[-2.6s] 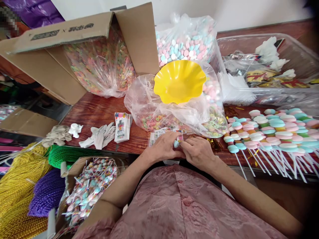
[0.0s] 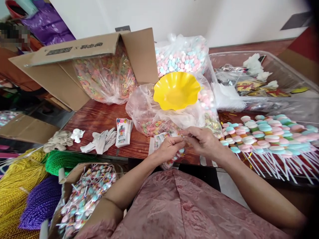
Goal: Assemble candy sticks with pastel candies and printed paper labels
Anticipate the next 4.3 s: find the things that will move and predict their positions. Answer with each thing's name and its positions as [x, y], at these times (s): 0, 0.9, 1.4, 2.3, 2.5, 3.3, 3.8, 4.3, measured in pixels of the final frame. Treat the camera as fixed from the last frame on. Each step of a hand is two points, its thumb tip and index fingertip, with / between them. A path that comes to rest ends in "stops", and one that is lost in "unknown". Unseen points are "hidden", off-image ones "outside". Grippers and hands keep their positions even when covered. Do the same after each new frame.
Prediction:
pastel candy stick with blue end: [174, 157] [170, 154] [173, 153] [172, 149] [172, 150] [169, 149] [166, 157] hidden
clear printed candy wrapper: [172, 159] [168, 157] [172, 154] [172, 149] [171, 152] [167, 154] [164, 160] hidden
left hand: [187, 142]/[189, 148] [181, 151]/[177, 147] [169, 150]/[173, 153] [175, 155]/[175, 149] [177, 148]/[173, 155] [172, 136]/[173, 143] [177, 145]/[175, 152] [176, 149]/[174, 153]
right hand: [186, 137]/[184, 138] [182, 141]/[180, 145] [181, 145]/[178, 149] [181, 143]/[181, 149] [177, 138]/[176, 142] [173, 136]/[172, 139] [181, 143]/[171, 141] [178, 144]/[177, 149]

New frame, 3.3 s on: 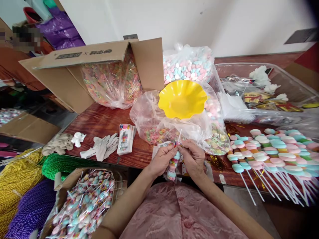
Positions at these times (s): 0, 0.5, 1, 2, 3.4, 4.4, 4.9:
pastel candy stick with blue end: [174, 162] [172, 171] hidden hidden hidden [174, 182] [174, 192]
clear printed candy wrapper: [173, 167] [170, 175] hidden hidden hidden [170, 184] [169, 190]
gold twist tie: hidden hidden hidden [216, 160] [184, 159] [186, 170] [190, 199]
left hand: [180, 149]/[180, 155] [185, 159]/[181, 166] [182, 162]/[180, 166] [175, 154]/[172, 161] [186, 164]/[182, 171] [191, 183]/[187, 183] [188, 206]/[186, 199]
right hand: [180, 148]/[178, 151] [188, 156]/[177, 153] [184, 156]/[183, 162] [213, 165]/[212, 165] [193, 165]/[181, 159] [192, 180]/[193, 185] [197, 200]/[191, 198]

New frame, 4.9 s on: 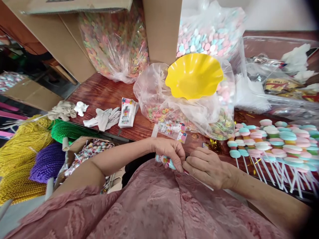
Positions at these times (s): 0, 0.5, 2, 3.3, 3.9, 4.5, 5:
pastel candy stick with blue end: [169, 163] [176, 155] hidden hidden hidden hidden hidden
clear printed candy wrapper: [165, 161] [172, 152] hidden hidden hidden hidden hidden
blue, pink and white candy stick: hidden hidden hidden hidden [218, 144] [300, 131] [271, 122]
left hand: [181, 175]/[180, 170] [172, 161]/[170, 154] [149, 146]/[155, 142] [174, 132]/[175, 130] [175, 131]/[176, 131] [172, 130]/[172, 133] [169, 134]/[175, 133]
right hand: [191, 171]/[185, 170] [186, 160]/[186, 164] [178, 144]/[174, 146] unknown

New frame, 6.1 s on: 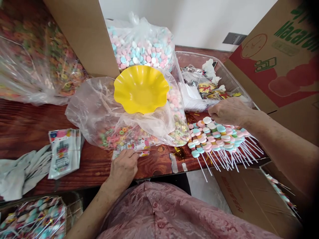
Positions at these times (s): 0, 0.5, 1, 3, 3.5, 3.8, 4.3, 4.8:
blue, pink and white candy stick: [206, 122] [203, 123] [201, 123] [157, 163] [153, 162] [154, 163] [154, 170] [153, 168]
clear printed candy wrapper: [132, 151] [132, 152] [131, 158] [129, 170] [128, 170] [129, 172] [134, 176] [134, 177]
left hand: [135, 156]/[138, 157] [133, 156]/[138, 157] [133, 158]/[138, 159] [134, 163]/[138, 166] [138, 165]/[141, 167] [138, 165]/[141, 167] [147, 174]/[143, 166] [142, 170]/[146, 170]
right hand: [213, 116]/[217, 116] [213, 118]/[213, 120] [202, 109]/[214, 117] [178, 161]/[174, 165] [175, 166]/[168, 167] [178, 164]/[169, 167] [177, 167]/[173, 171] [169, 161]/[169, 164]

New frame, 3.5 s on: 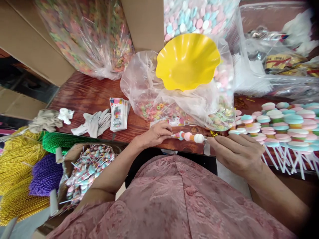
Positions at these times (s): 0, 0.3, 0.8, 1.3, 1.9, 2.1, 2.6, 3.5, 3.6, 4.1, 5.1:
blue, pink and white candy stick: [189, 137] [189, 138] [189, 144] [187, 143] [185, 144] [184, 145] [191, 143] [195, 135] [192, 135] [186, 144] [185, 141]
clear printed candy wrapper: [169, 135] [169, 136] [171, 141] [172, 142] [172, 143] [171, 143] [172, 139] [170, 132] [170, 132] [169, 136] [172, 139]
left hand: [172, 136]/[174, 139] [172, 136]/[174, 139] [179, 147]/[176, 140] [174, 143]/[178, 144] [174, 143]/[177, 145] [175, 143]/[178, 145] [170, 141]/[175, 136] [166, 134]/[162, 136] [167, 134]/[162, 136] [168, 136]/[164, 137] [180, 150]/[178, 144]
right hand: [214, 144]/[206, 144] [217, 145]/[207, 144] [217, 146]/[210, 149] [205, 140]/[205, 144] [201, 139]/[203, 143] [201, 147]/[199, 150] [208, 149]/[206, 153] [211, 148]/[207, 148] [209, 146]/[205, 146] [204, 151]/[201, 152] [212, 144]/[205, 145]

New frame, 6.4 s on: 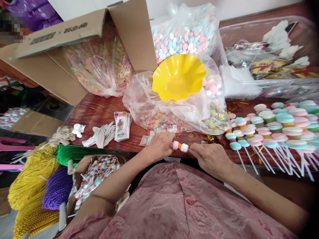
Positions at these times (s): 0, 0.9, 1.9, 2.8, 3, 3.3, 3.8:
blue, pink and white candy stick: [176, 145] [174, 143] [171, 139] [171, 146] [170, 144] [172, 145] [173, 144]
left hand: [171, 145]/[172, 142] [176, 152]/[170, 150] [161, 137]/[162, 132] [169, 146]/[168, 144] [168, 144]/[167, 144] [173, 145]/[171, 146] [172, 147]/[170, 147]
right hand: [193, 150]/[193, 153] [194, 147]/[189, 147] [189, 143]/[190, 147] [186, 146]/[188, 150] [185, 144]/[187, 149] [186, 144]/[186, 148] [189, 143]/[190, 147]

